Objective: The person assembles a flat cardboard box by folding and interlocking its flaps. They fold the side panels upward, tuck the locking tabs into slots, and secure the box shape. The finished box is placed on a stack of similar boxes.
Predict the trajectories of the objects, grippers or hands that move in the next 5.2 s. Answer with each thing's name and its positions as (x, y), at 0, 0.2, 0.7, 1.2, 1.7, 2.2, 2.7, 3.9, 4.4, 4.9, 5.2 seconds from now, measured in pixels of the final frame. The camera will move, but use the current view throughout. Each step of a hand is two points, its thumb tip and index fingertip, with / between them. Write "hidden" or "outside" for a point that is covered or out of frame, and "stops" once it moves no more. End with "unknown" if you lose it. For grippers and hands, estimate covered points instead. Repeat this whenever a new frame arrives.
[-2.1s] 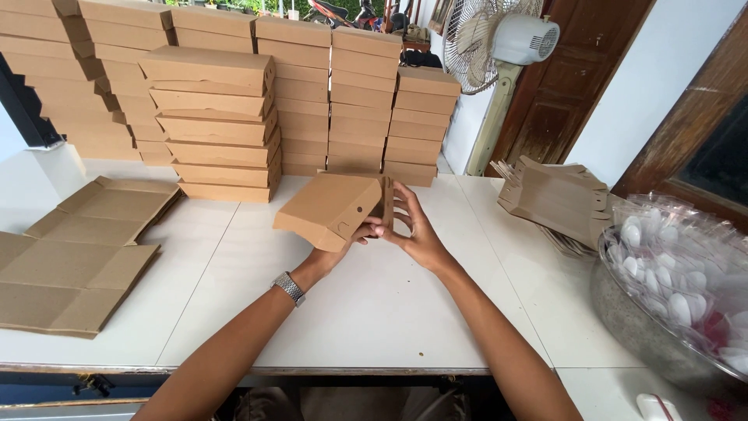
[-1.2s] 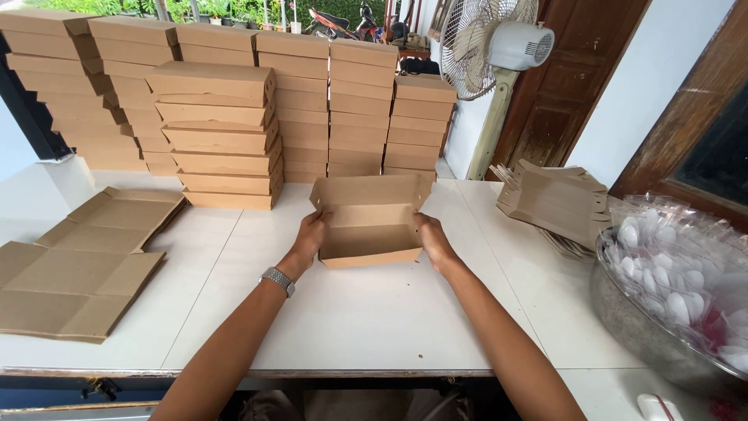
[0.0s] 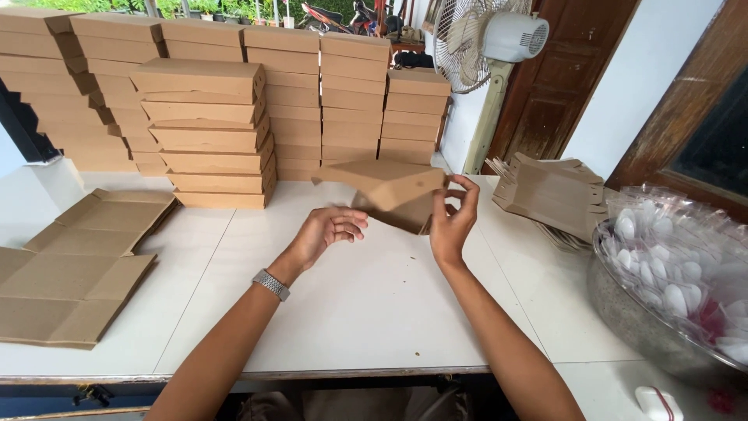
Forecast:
brown cardboard clamshell box: (389, 194) (362, 220) (322, 218) (323, 217) (324, 216) (326, 216) (325, 216) (327, 223) (327, 223) (333, 226) (304, 216)
left hand: (342, 207)/(364, 214) (370, 239)/(381, 226) (350, 214)/(355, 201) (361, 212)/(359, 203) (368, 212)/(363, 210) (367, 211)/(362, 213) (349, 209)/(369, 208) (306, 287)/(318, 264) (307, 293)/(319, 266) (360, 239)/(378, 211) (367, 233)/(392, 206)
right hand: (441, 193)/(454, 179) (400, 207)/(410, 192) (367, 224)/(372, 211) (375, 219)/(375, 214) (377, 217)/(378, 219) (376, 220)/(383, 225) (381, 212)/(380, 214) (377, 217)/(378, 218) (375, 220)/(378, 213) (372, 228)/(380, 209) (375, 231)/(368, 206)

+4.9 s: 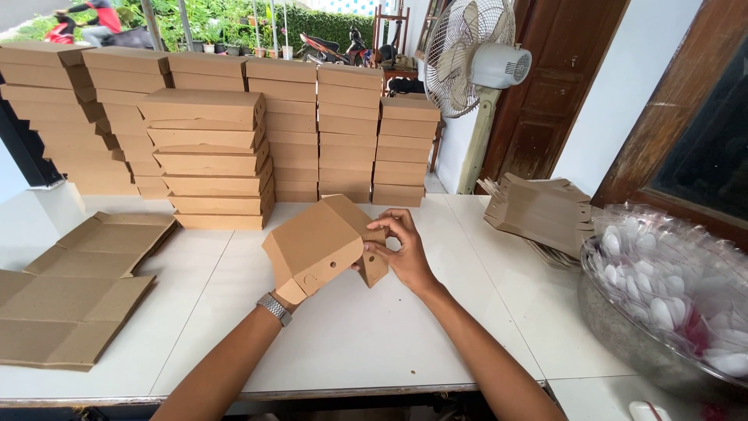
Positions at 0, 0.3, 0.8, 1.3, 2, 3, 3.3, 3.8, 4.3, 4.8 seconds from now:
brown cardboard clamshell box: (324, 243) (296, 235) (364, 244) (344, 247) (345, 255) (349, 290) (346, 280) (331, 265) (322, 270) (318, 271)
left hand: (350, 256)/(368, 228) (357, 250)/(380, 223) (358, 242)/(372, 225) (375, 254)/(370, 219) (361, 237)/(350, 206) (383, 297)/(382, 270) (375, 303)/(374, 280) (376, 286)/(368, 270) (377, 280)/(365, 262) (375, 280)/(363, 263)
right hand: (362, 245)/(370, 227) (365, 248)/(358, 224) (394, 220)/(386, 199) (406, 226)/(373, 197) (406, 222)/(369, 210) (378, 253)/(379, 251) (397, 268)/(390, 250) (386, 270)/(389, 240) (375, 270)/(378, 241) (372, 273)/(377, 254)

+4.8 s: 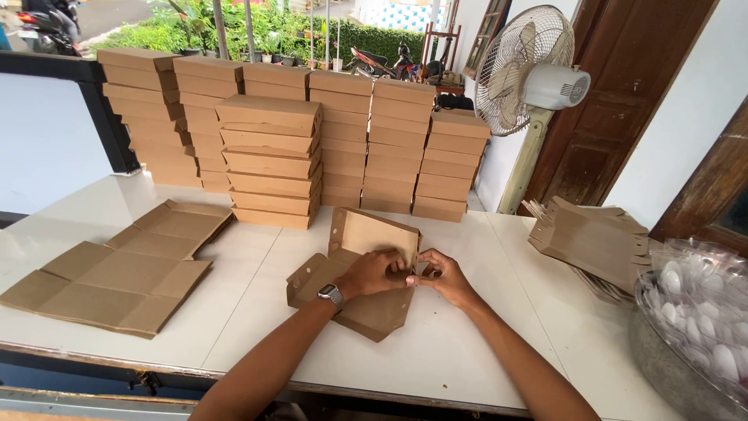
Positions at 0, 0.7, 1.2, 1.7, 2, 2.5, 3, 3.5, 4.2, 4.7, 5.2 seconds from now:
left hand: (413, 287)/(402, 270) (411, 276)/(405, 270) (409, 269)/(404, 264) (412, 271)/(409, 265) (412, 270)/(409, 264) (412, 275)/(409, 268) stops
right hand: (409, 280)/(415, 263) (415, 272)/(416, 270) (417, 270)/(416, 271) (416, 265)/(418, 266) (417, 265)/(419, 268) (417, 269)/(419, 270) (416, 272)/(418, 273) (415, 276)/(415, 275) stops

